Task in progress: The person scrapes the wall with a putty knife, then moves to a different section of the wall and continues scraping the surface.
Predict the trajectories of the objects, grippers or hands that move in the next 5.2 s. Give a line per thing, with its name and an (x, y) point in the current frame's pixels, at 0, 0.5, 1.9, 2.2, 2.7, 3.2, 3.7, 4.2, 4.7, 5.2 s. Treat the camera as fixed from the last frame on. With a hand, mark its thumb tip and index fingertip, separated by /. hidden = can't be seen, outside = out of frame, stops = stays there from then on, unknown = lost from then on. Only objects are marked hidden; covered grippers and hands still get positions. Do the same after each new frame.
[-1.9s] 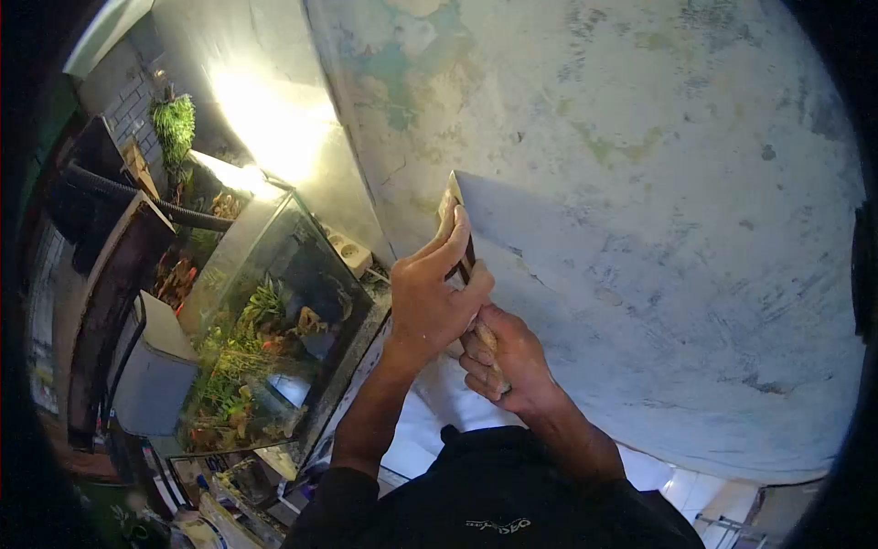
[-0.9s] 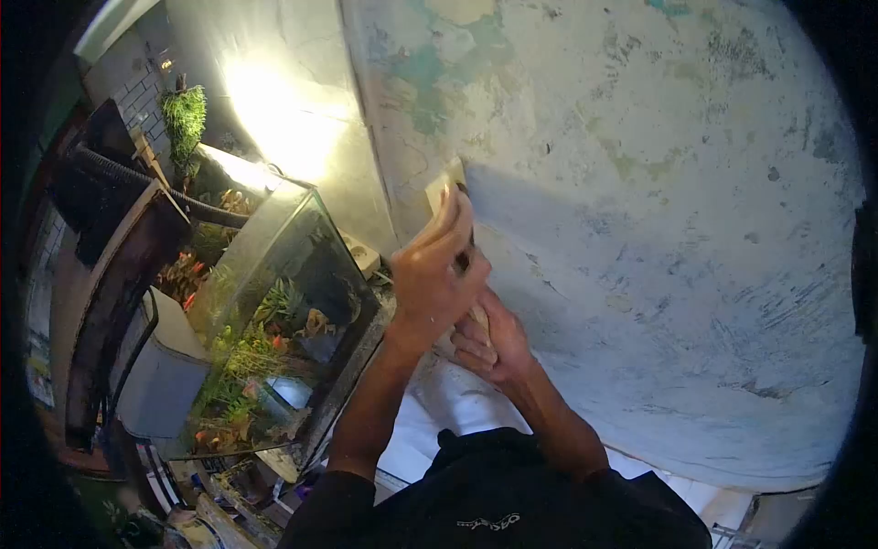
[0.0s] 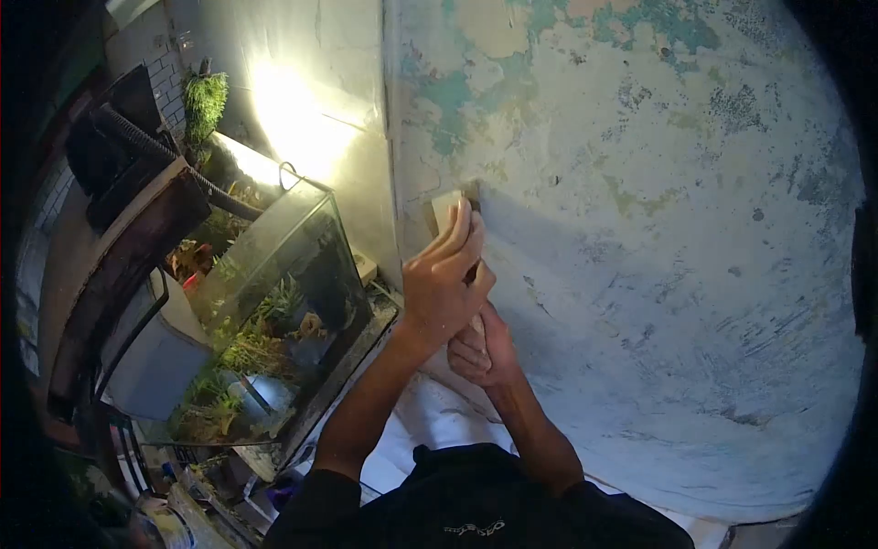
putty knife with wooden handle: (469, 277) (463, 259) (449, 256) (461, 265) (538, 320) (514, 307) (496, 279) (459, 249) (534, 292) (505, 283)
left hand: (477, 265)/(481, 220) (474, 252)/(469, 201) (467, 257)/(454, 207) (472, 254)/(463, 204) (549, 310)/(527, 254) (526, 303)/(508, 248) (504, 273)/(491, 221) (476, 246)/(459, 204) (545, 277)/(529, 222) (515, 274)/(507, 222)
right hand: (477, 295)/(478, 332) (481, 286)/(473, 319) (477, 279)/(463, 304) (481, 280)/(471, 309) (568, 338)/(548, 362) (542, 325)/(524, 354) (522, 297)/(504, 322) (491, 263)/(470, 295) (557, 320)/(535, 342) (532, 309)/(521, 347)

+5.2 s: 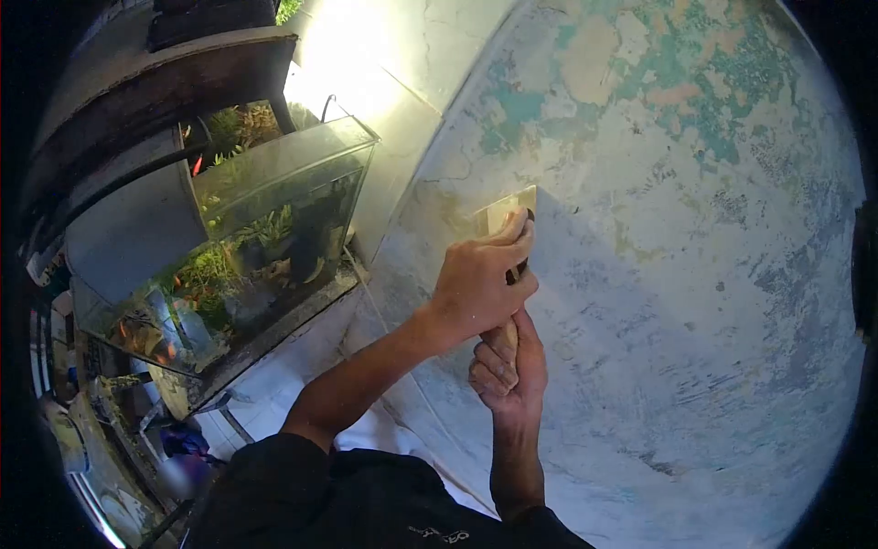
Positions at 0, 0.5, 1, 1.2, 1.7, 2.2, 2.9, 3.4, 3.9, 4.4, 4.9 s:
putty knife with wooden handle: (512, 277) (507, 293) (496, 260) (487, 286) (515, 305) (534, 264) (484, 250) (450, 253) (424, 277) (452, 376) (464, 405)
left hand: (523, 271)/(534, 227) (526, 281)/(533, 240) (510, 258)/(526, 213) (507, 278)/(526, 231) (532, 299)/(544, 245) (554, 256)/(559, 218) (498, 250)/(496, 209) (459, 251)/(457, 213) (419, 256)/(417, 228) (351, 337)/(359, 343) (349, 369)/(357, 370)
right hand: (522, 308)/(510, 336) (517, 318)/(498, 330) (506, 286)/(488, 298) (495, 310)/(475, 316) (526, 324)/(502, 345) (548, 294)/(529, 311) (502, 273)/(481, 297) (464, 265)/(456, 298) (435, 283)/(425, 307) (459, 382)/(453, 393) (465, 418)/(463, 426)

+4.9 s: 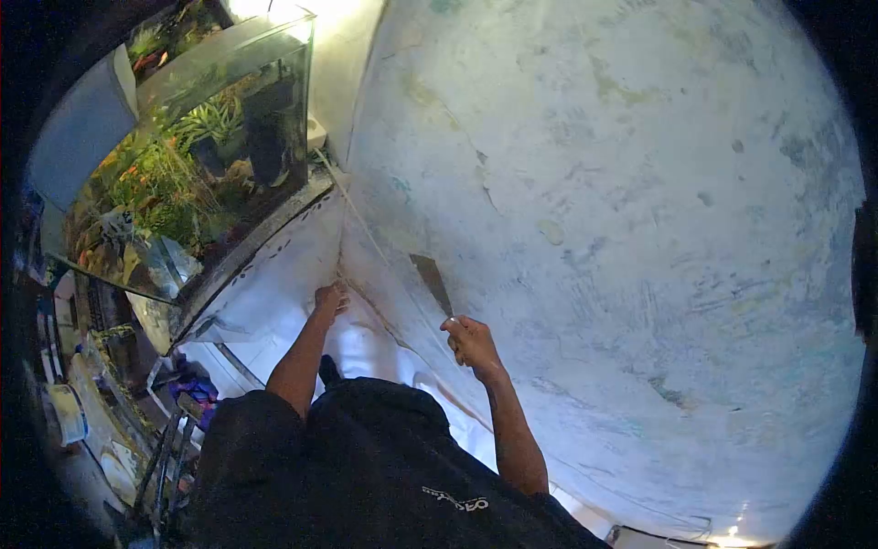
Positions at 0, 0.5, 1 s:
putty knife with wooden handle: (447, 307) (467, 353) (478, 382)
left hand: (335, 282)/(345, 284) (348, 303)/(353, 299) (356, 366)/(357, 361)
right hand: (449, 322)/(447, 333) (465, 357)/(459, 360) (479, 389)/(474, 392)

